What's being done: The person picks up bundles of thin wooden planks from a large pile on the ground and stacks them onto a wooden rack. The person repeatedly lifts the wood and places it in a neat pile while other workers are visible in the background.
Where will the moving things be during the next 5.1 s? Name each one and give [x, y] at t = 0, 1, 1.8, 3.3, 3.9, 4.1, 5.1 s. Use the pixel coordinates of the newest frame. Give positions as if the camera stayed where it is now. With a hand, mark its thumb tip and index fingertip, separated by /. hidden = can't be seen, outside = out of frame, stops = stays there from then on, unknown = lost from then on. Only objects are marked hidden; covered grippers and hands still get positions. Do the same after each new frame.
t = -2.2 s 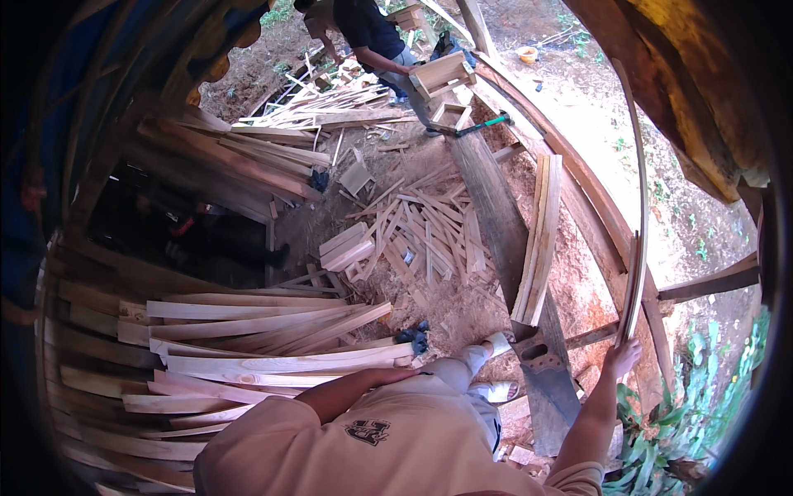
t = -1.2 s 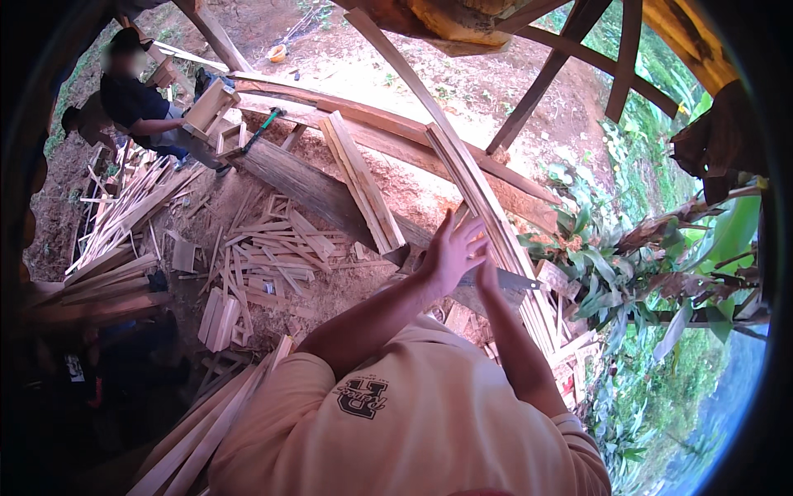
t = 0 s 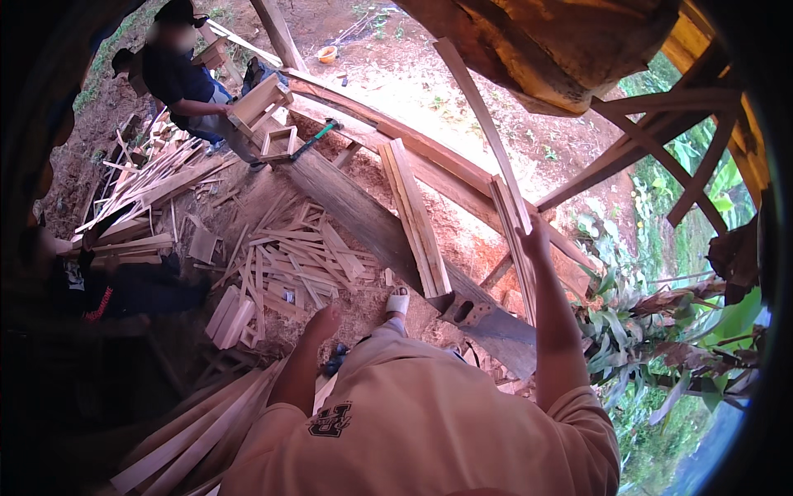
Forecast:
bundle of long thin wooden planks: [513, 217] [496, 186] [497, 203] stops
left hand: [341, 314]/[336, 315] [328, 305]/[329, 304] [381, 289]/[376, 290] [322, 332]/[321, 337] [299, 348]/[302, 355] [301, 356]/[307, 362] [295, 364]/[301, 370]
right hand: [516, 229]/[529, 216] [509, 225]/[525, 214] [426, 450]/[420, 454] [420, 336]/[421, 345] [381, 243]/[388, 243] [369, 235]/[380, 219] [352, 245]/[383, 235]

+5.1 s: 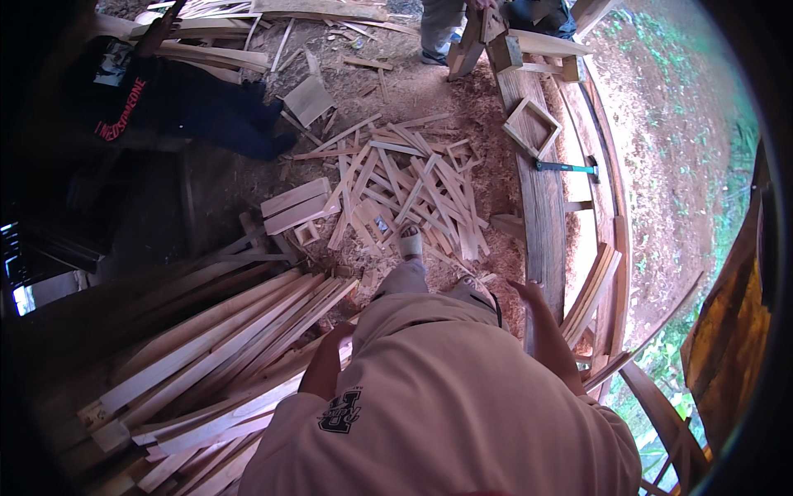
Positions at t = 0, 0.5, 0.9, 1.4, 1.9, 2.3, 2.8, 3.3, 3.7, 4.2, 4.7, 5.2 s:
black plastic bag: [541, 17] [541, 17] [541, 17] [541, 17] [541, 17] [542, 12] [537, 32] [544, 30] [544, 31] [544, 32] [536, 35] [551, 30]
left hand: [362, 323]/[361, 328] [343, 254]/[343, 261] [335, 258]/[336, 266] [366, 259]/[367, 268] [368, 278]/[371, 285] [371, 286]/[372, 292] [377, 287]/[378, 292] [379, 283]/[380, 288] [381, 286]/[382, 289] [388, 276]/[389, 278] [393, 271]/[393, 271] [395, 285]/[396, 280]
right hand: [505, 280]/[527, 281] [506, 279]/[529, 279] [513, 287]/[530, 284] [538, 199]/[538, 198] [576, 50]/[563, 40] [577, 47]/[574, 47] [556, 74]/[556, 77] [559, 71]/[558, 75] [560, 72]/[558, 77] [556, 69]/[556, 72] [551, 56]/[553, 60] [557, 48]/[561, 53]

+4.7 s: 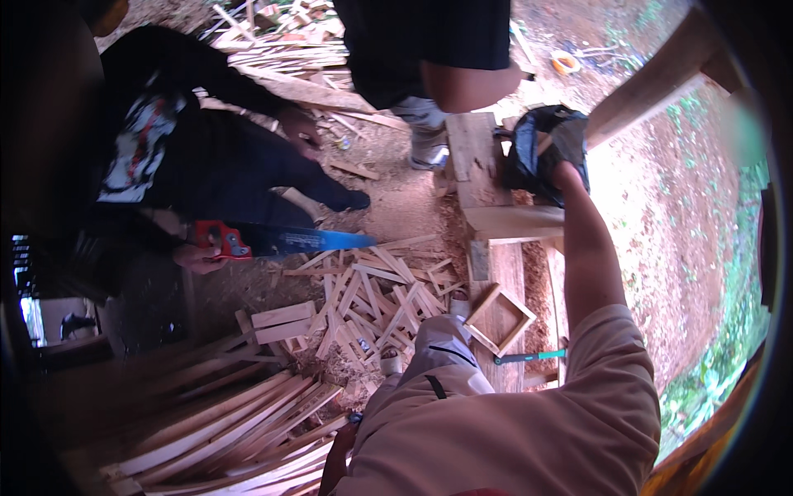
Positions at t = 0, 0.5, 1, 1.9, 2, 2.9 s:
black plastic bag: [545, 151] [562, 151] [539, 178] stops
left hand: [366, 402]/[368, 398] [368, 412]/[371, 406] [363, 395]/[365, 385] [369, 368]/[367, 369] [371, 369]/[370, 369] [304, 430]/[315, 429]
right hand: [562, 172]/[563, 176] [569, 166]/[573, 171] [619, 231]/[618, 220] [448, 412]/[460, 403] [449, 408]/[462, 399] [441, 325]/[453, 319]

